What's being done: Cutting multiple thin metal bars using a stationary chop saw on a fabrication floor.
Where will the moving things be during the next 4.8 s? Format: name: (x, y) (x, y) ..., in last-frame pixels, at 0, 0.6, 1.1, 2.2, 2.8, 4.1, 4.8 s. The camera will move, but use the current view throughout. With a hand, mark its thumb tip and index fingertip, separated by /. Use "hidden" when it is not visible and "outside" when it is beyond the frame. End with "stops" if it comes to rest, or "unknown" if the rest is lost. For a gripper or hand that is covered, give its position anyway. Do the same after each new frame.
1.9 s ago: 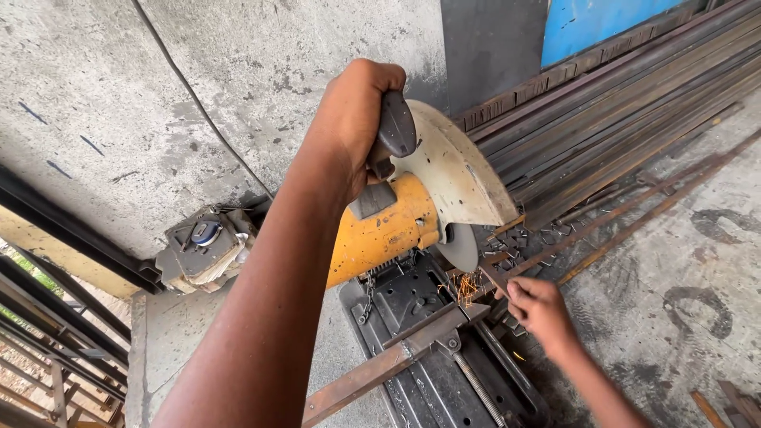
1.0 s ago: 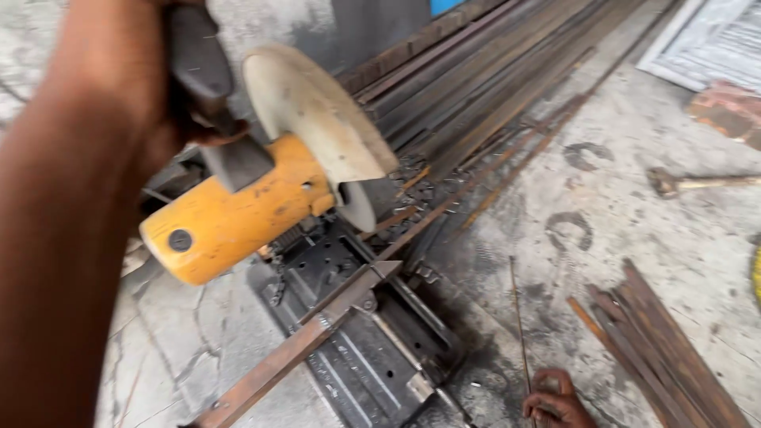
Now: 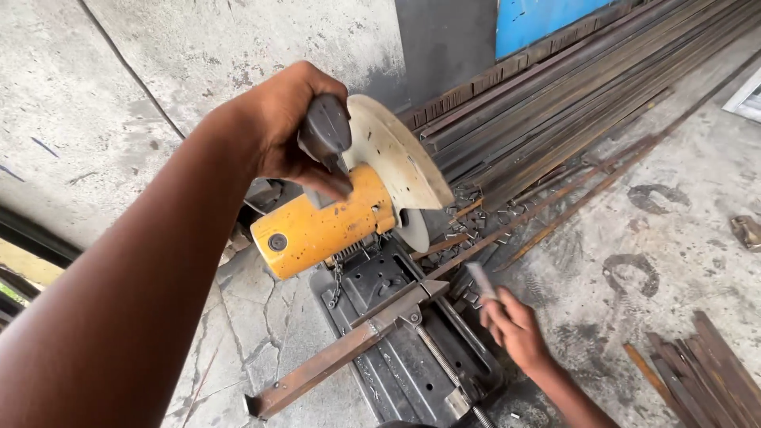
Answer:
yellow chop saw head with black handle: (366, 193) (359, 188) (352, 189) (347, 197) stops
short flat steel bar: (497, 303) (465, 297) (468, 304) (464, 339) (476, 320) (488, 305) (490, 278)
left hand: (345, 95)/(340, 122) (350, 105)/(344, 127) (349, 95)/(354, 136) (353, 88)/(367, 126) stops
right hand: (492, 305)/(481, 301) (450, 286)/(446, 275) (449, 291)/(448, 281) (451, 292)/(441, 304) (473, 266)/(463, 273) (463, 284)/(459, 264) (472, 258)/(460, 272)

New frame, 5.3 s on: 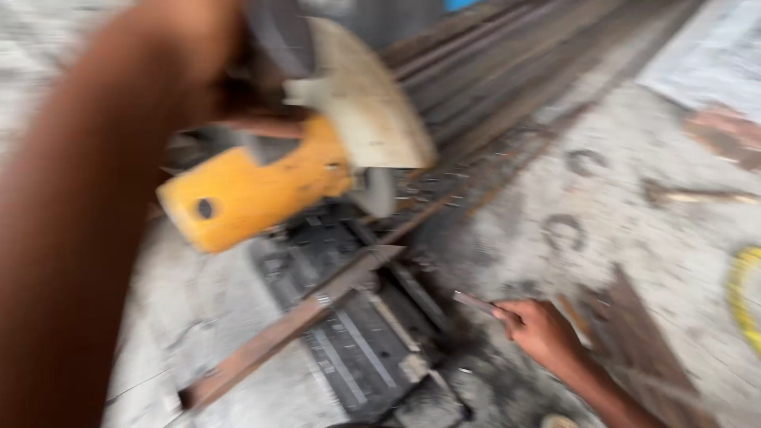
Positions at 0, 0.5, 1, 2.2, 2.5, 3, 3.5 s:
yellow chop saw head with black handle: (319, 145) (331, 148) (313, 135) (292, 136) (289, 142) (280, 147) (276, 145)
long rusty flat steel bar: (458, 190) (458, 190) (470, 172) (447, 151) (443, 143) (443, 139) (411, 183)
left hand: outside/(280, 44) outside/(286, 17) outside/(268, 7) outside/(295, 40) outside/(304, 55) outside/(285, 51) outside/(264, 10)
right hand: (500, 314)/(494, 308) (597, 322)/(606, 314) (398, 230)/(401, 231) (410, 202)/(415, 200) (400, 184)/(404, 182) (392, 191)/(397, 187) (382, 237)/(387, 232)

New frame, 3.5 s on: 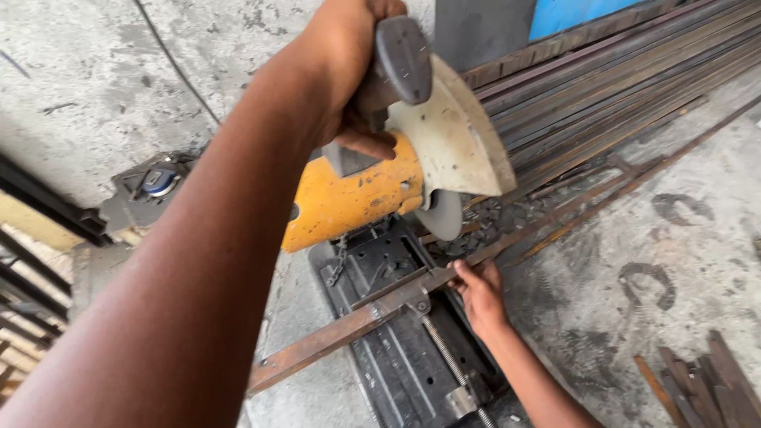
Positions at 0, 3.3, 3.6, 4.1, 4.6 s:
yellow chop saw head with black handle: (398, 164) hidden (453, 241) (443, 257) (441, 262)
long rusty flat steel bar: (541, 224) (301, 369) (294, 373) (297, 368) (296, 367)
left hand: (375, 2)/(414, 43) (313, 346)/(316, 344) (308, 352)/(309, 351) stops

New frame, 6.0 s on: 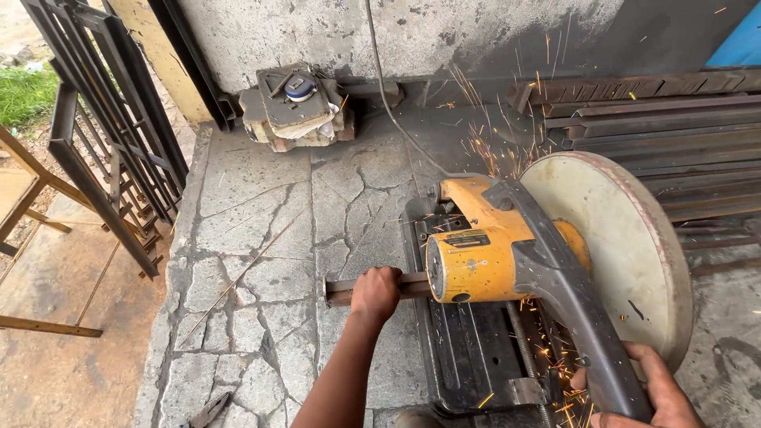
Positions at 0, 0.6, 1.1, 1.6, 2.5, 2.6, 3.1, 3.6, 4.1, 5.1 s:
yellow chop saw head with black handle: (552, 257) (552, 260) (548, 259) (584, 194) (608, 97) (608, 97) (608, 97) (625, 114) (646, 117) (645, 106)
long rusty flat steel bar: (411, 282) (415, 282) (409, 281) outside stops
short flat steel bar: hidden hidden hidden (438, 269) (449, 267) (470, 262) (683, 338) (637, 331) (638, 341) (594, 321)
left hand: (392, 277)/(397, 282) (392, 277)/(398, 282) (391, 277)/(397, 276) (406, 271)/(408, 264) (410, 270)/(414, 264) (419, 275)/(426, 268) (667, 25)/(609, 48) outside outside outside
right hand: (601, 412)/(610, 347) (603, 419)/(603, 351) (599, 421)/(599, 353) (733, 321)/(728, 260) (638, 287)/(632, 285) (567, 303)/(558, 302) (677, 320)/(681, 291) (616, 286)/(626, 265) (606, 283)/(616, 254) (587, 283)/(589, 252)

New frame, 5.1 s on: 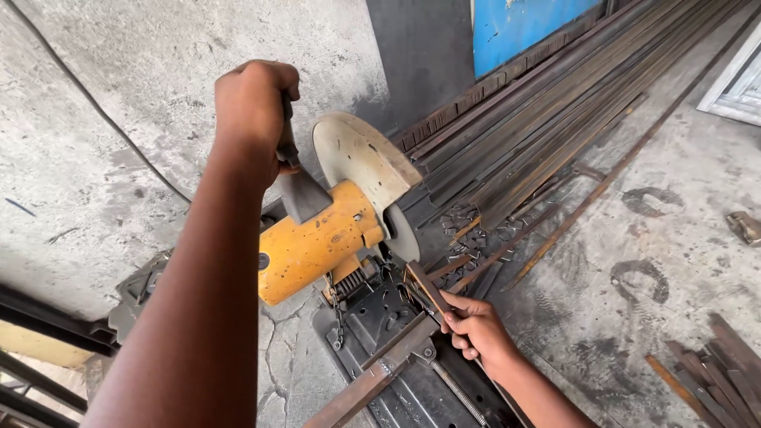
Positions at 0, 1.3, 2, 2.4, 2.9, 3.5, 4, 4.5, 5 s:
yellow chop saw head with black handle: (347, 207) (358, 208) (367, 214) (368, 212) (365, 210) (355, 208) (349, 210) (340, 210) (337, 211)
short flat steel bar: (473, 347) (592, 406) (672, 427) (545, 423) (511, 365) (500, 323) (546, 346) (479, 333) (493, 329)
left hand: (288, 85)/(289, 93) (291, 73)/(291, 95) (316, 95)/(310, 106) (314, 94)/(310, 109) (312, 87)/(307, 112) (311, 93)/(310, 101) (311, 94)/(305, 99) (306, 91)/(298, 100) (304, 90)/(298, 101)
right hand: (448, 320)/(438, 291) outside/(623, 425) (630, 406)/(616, 419) (547, 427)/outside (509, 362)/(496, 356) (473, 300)/(462, 287) (471, 299)/(468, 282) (461, 321)/(456, 305) (477, 307)/(468, 296)

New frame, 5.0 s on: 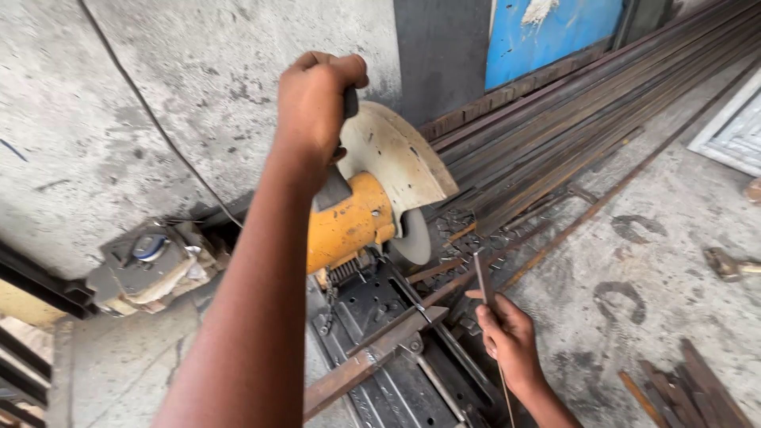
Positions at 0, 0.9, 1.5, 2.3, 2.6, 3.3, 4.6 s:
yellow chop saw head with black handle: (366, 199) (365, 205) (396, 209) (419, 196) (405, 202) (381, 197) (372, 195)
long rusty flat steel bar: (499, 253) (499, 253) (499, 253) (514, 265) (513, 258) (519, 208) (518, 202)
short flat steel bar: (495, 333) (494, 320) (558, 388) hidden hidden hidden hidden
left hand: (361, 72)/(351, 82) (361, 71)/(351, 85) (387, 97)/(387, 88) (391, 78)/(376, 84) (383, 92)/(367, 100) (363, 89)/(348, 98) (353, 69)/(350, 83)
right hand: (481, 310)/(472, 298) (465, 291)/(456, 289) (546, 372)/(532, 358) (491, 289)/(485, 293) (470, 278)/(471, 278) (467, 237)/(472, 232) (473, 241)/(477, 237)

